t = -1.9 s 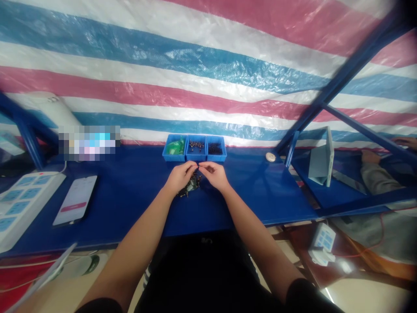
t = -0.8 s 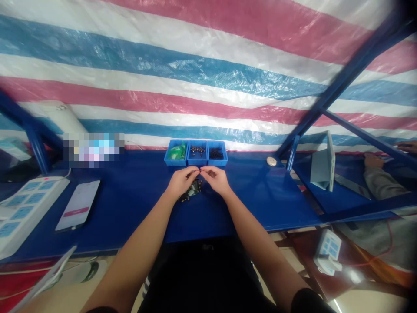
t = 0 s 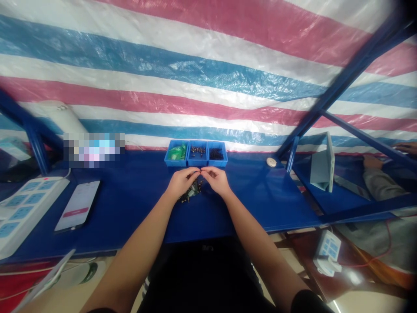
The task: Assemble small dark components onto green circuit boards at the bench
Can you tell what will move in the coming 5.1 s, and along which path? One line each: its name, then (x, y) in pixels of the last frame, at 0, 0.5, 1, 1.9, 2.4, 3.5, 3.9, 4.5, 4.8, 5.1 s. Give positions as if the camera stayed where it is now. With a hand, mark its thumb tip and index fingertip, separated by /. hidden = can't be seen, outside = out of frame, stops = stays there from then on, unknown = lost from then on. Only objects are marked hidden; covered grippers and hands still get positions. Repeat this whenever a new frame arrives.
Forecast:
left hand: (199, 174)/(201, 172) (198, 173)/(200, 174) (198, 173)/(199, 175) (199, 174)/(200, 174) (192, 169)/(195, 171) (201, 177)/(202, 172) (199, 174)/(200, 172) stops
right hand: (203, 174)/(202, 170) (202, 175)/(200, 170) (202, 175)/(201, 170) (202, 175)/(201, 171) (201, 166)/(201, 159) (207, 169)/(204, 167) (202, 173)/(204, 172) (202, 174)/(202, 171) (203, 174)/(202, 170) (202, 174)/(201, 167)

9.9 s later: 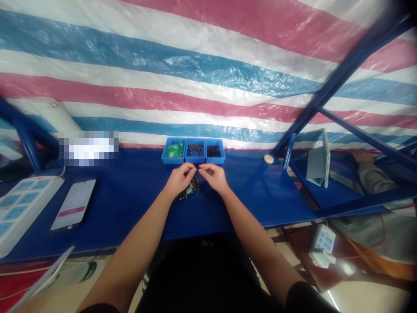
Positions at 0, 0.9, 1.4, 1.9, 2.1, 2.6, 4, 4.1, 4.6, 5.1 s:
small dark component: hidden hidden hidden (197, 179) (196, 178) (197, 172) (196, 169) stops
right hand: (200, 171)/(199, 167) (213, 155)/(216, 150) (200, 184)/(194, 182) (201, 179)/(195, 180) (200, 179)/(196, 180) (200, 175)/(198, 174) (198, 172)/(197, 168) stops

